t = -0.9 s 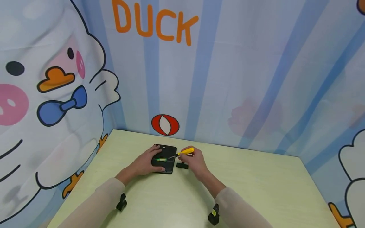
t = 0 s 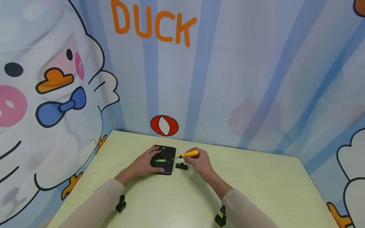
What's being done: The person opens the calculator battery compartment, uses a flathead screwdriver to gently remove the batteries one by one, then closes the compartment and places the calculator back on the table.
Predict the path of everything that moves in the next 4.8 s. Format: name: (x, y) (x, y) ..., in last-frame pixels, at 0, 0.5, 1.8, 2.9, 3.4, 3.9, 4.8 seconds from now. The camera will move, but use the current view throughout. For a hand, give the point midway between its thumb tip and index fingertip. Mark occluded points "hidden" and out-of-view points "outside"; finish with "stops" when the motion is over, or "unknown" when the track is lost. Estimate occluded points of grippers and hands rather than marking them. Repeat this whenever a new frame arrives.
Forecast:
yellow-handled screwdriver: (185, 155) (186, 160) (193, 163) (204, 168) (204, 170) stops
right hand: (184, 153) (187, 157) (193, 159) (202, 162) (203, 165) stops

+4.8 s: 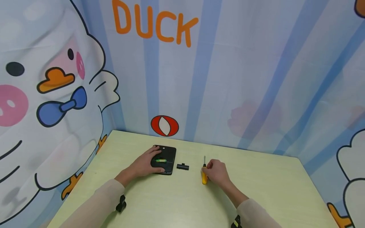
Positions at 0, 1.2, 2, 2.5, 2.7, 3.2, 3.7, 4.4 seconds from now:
right hand: (203, 166) (193, 159) (179, 156) (173, 158) (172, 158) (167, 159) (164, 159) (163, 158)

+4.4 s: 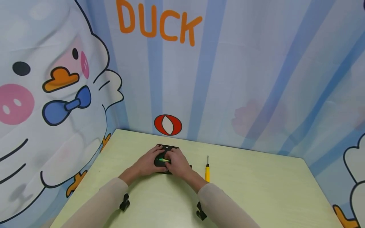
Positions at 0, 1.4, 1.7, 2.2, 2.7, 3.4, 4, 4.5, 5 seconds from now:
green battery: (164, 160) (168, 157) (173, 157) (177, 158) (182, 158) (190, 160) (190, 166) (188, 173) (187, 175)
right hand: (166, 157) (171, 155) (175, 156) (180, 156) (185, 157) (188, 157) (188, 161) (188, 166) (187, 167)

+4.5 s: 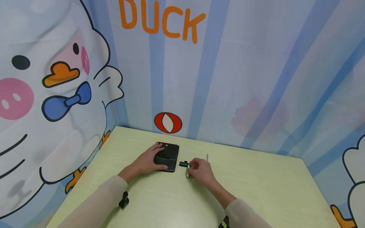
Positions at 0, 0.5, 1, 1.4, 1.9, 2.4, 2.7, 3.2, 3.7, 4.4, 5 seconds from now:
right hand: (188, 165) (187, 166) (186, 166) (186, 167) (185, 166) (189, 162) (188, 161) (185, 159) stops

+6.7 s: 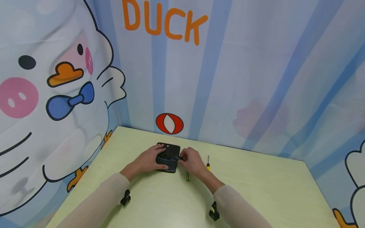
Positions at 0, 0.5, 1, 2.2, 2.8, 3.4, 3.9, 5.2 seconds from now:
black battery cover: (180, 158) (176, 159) (171, 158) (166, 157) (165, 157) (164, 157) (164, 158) hidden
right hand: (179, 156) (174, 156) (171, 156) (165, 154) (165, 154) (164, 154) (164, 154) (166, 158)

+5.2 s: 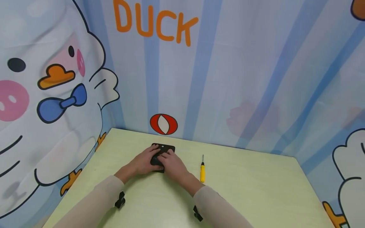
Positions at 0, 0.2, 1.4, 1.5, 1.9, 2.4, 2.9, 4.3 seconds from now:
black calculator: (161, 155) (160, 155) (160, 158) (160, 158) (160, 158) (161, 157) (162, 155) (166, 138)
left hand: (163, 155) (162, 155) (151, 156) (151, 156) (151, 156) (150, 155) (151, 155) (156, 141)
right hand: (161, 158) (162, 158) (172, 160) (173, 161) (172, 161) (172, 161) (172, 160) (177, 137)

